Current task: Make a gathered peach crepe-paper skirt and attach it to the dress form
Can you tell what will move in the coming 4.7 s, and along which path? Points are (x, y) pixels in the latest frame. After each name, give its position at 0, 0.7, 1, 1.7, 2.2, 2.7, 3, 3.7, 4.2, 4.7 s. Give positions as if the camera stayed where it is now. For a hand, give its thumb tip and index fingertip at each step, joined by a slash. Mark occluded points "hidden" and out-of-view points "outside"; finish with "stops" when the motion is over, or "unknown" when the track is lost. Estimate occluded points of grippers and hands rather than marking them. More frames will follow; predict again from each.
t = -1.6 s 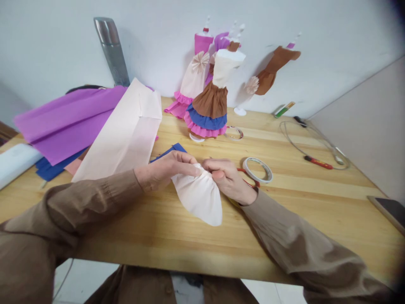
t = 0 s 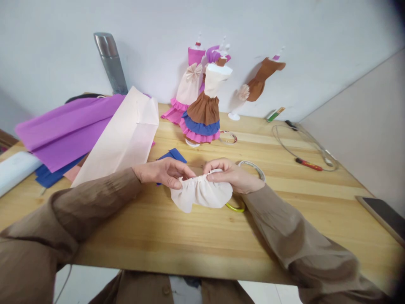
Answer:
gathered peach crepe-paper skirt: (201, 192) (201, 192) (202, 197) (201, 194) (203, 193) (200, 188) (201, 193) (203, 198) (198, 196) (197, 201)
left hand: (183, 191)/(196, 183) (194, 180)/(192, 185) (196, 184)/(193, 188) (197, 175)/(192, 181) (198, 178)/(193, 183) (194, 173)/(187, 178) (196, 177)/(189, 182) (198, 182)/(189, 186) (195, 182)/(197, 175) (198, 186)/(195, 187)
right hand: (206, 179)/(206, 178) (197, 183)/(200, 181) (195, 185)/(202, 184) (201, 174)/(206, 178) (201, 172)/(207, 176) (202, 171)/(207, 175) (200, 174)/(206, 177) (198, 180)/(204, 181) (194, 177)/(202, 175) (205, 181)/(197, 179)

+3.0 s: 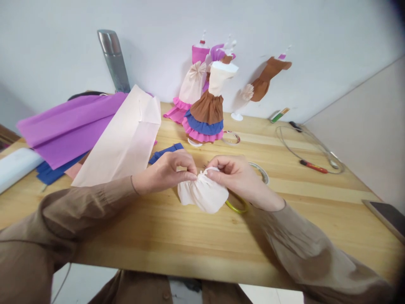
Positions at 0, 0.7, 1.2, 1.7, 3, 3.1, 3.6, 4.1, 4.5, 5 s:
gathered peach crepe-paper skirt: (204, 193) (207, 198) (201, 196) (201, 201) (202, 168) (201, 167) (197, 172) (196, 172) (197, 173) (197, 182)
left hand: (199, 177)/(192, 181) (201, 182)/(192, 185) (198, 181)/(200, 174) (201, 186)/(198, 187) (196, 159)/(189, 161) (195, 158)/(188, 161) (195, 154)/(187, 159) (195, 156)/(187, 160) (196, 161)/(189, 163) (200, 173)/(194, 175)
right hand: (204, 173)/(209, 177) (201, 179)/(207, 180) (197, 177)/(205, 175) (209, 181)/(200, 178) (213, 171)/(207, 169) (208, 176)/(205, 172) (215, 165)/(210, 165) (219, 161)/(207, 159) (225, 153)/(220, 158) (219, 163)/(212, 156)

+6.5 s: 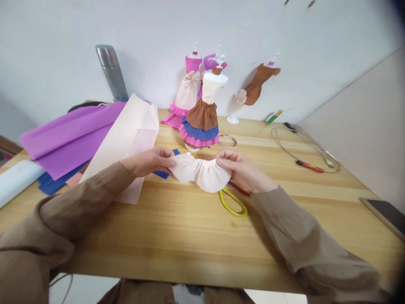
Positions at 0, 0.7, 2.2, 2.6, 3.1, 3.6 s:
gathered peach crepe-paper skirt: (201, 172) (195, 162) (193, 156) (193, 160) (195, 161) (198, 160)
left hand: (180, 167)/(180, 169) (185, 155)/(182, 153) (178, 148)/(182, 142) (176, 153)/(179, 150) (180, 148)/(176, 144) (188, 149)/(184, 147)
right hand: (215, 161)/(217, 163) (200, 154)/(208, 160) (203, 151)/(211, 156) (201, 156)/(212, 159) (203, 157)/(208, 162) (203, 152)/(206, 158)

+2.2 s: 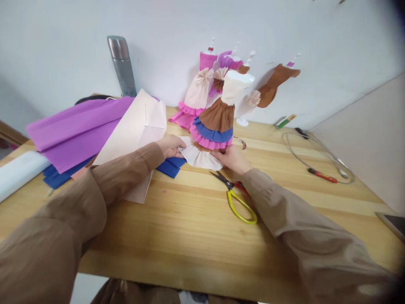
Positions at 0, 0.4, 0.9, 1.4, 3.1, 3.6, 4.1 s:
gathered peach crepe-paper skirt: (201, 157) (201, 160) (204, 162) (208, 161) (204, 171) (210, 196) (219, 267)
dress form with brown, blue and pink tiered skirt: (218, 114) (218, 114) (218, 114) (218, 114) hidden hidden (193, 159)
left hand: (186, 147)/(190, 141) (184, 153)/(187, 150) (189, 147)/(185, 143) (198, 149)/(193, 147) unknown
right hand: (211, 152)/(220, 157) (210, 158)/(221, 161) (213, 158)/(217, 164) (214, 154)/(216, 160) (213, 170)/(211, 159) (222, 190)/(209, 179) (230, 248)/(207, 248)

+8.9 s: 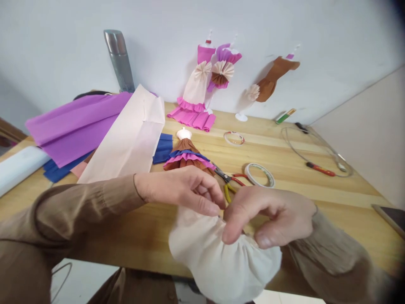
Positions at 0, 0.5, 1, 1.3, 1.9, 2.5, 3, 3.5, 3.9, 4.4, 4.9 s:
gathered peach crepe-paper skirt: (221, 258) (195, 234) (201, 242) (200, 239) (200, 240) (199, 246) (202, 237) (199, 237) (196, 240) (199, 242) (202, 238)
left hand: (223, 216)/(221, 212) (192, 210)/(181, 211) (190, 216)/(180, 218) (188, 216)/(180, 219) (192, 221)/(184, 225) (198, 225)/(192, 223) (199, 241)/(193, 222) (184, 214)/(182, 220) (183, 216)/(183, 221) (183, 218)/(182, 224) (183, 218)/(180, 225)
right hand: (260, 248)/(220, 239) (215, 213)/(208, 204) (222, 221)/(216, 217) (230, 219)/(213, 210) (221, 205)/(215, 209) (201, 222)/(200, 230) (203, 221)/(203, 227) (199, 217)/(195, 221) (198, 221)/(193, 217) (202, 221)/(200, 223) (205, 208)/(201, 210)

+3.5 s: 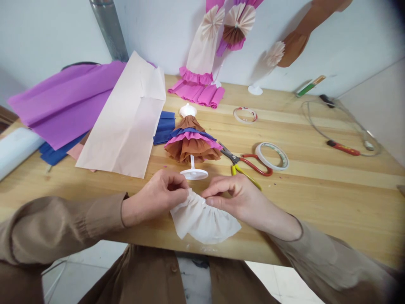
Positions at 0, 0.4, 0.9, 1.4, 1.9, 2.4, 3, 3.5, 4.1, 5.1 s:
gathered peach crepe-paper skirt: (203, 219) (200, 221) (202, 223) (206, 218) (207, 224) (207, 224) (210, 225) (210, 222) (214, 221) (211, 228)
left hand: (187, 196)/(185, 202) (186, 198)/(185, 203) (186, 199)/(185, 205) (186, 200)/(183, 206) (192, 202)/(185, 208) (184, 201)/(182, 206) stops
right hand: (203, 199)/(199, 202) (202, 202)/(196, 199) (206, 202)/(204, 204) (209, 190)/(205, 192) (199, 194)/(205, 204) (200, 198)/(198, 199) (203, 199)/(198, 204) (205, 188)/(200, 188) (204, 191)/(206, 198) (201, 194)/(194, 191)

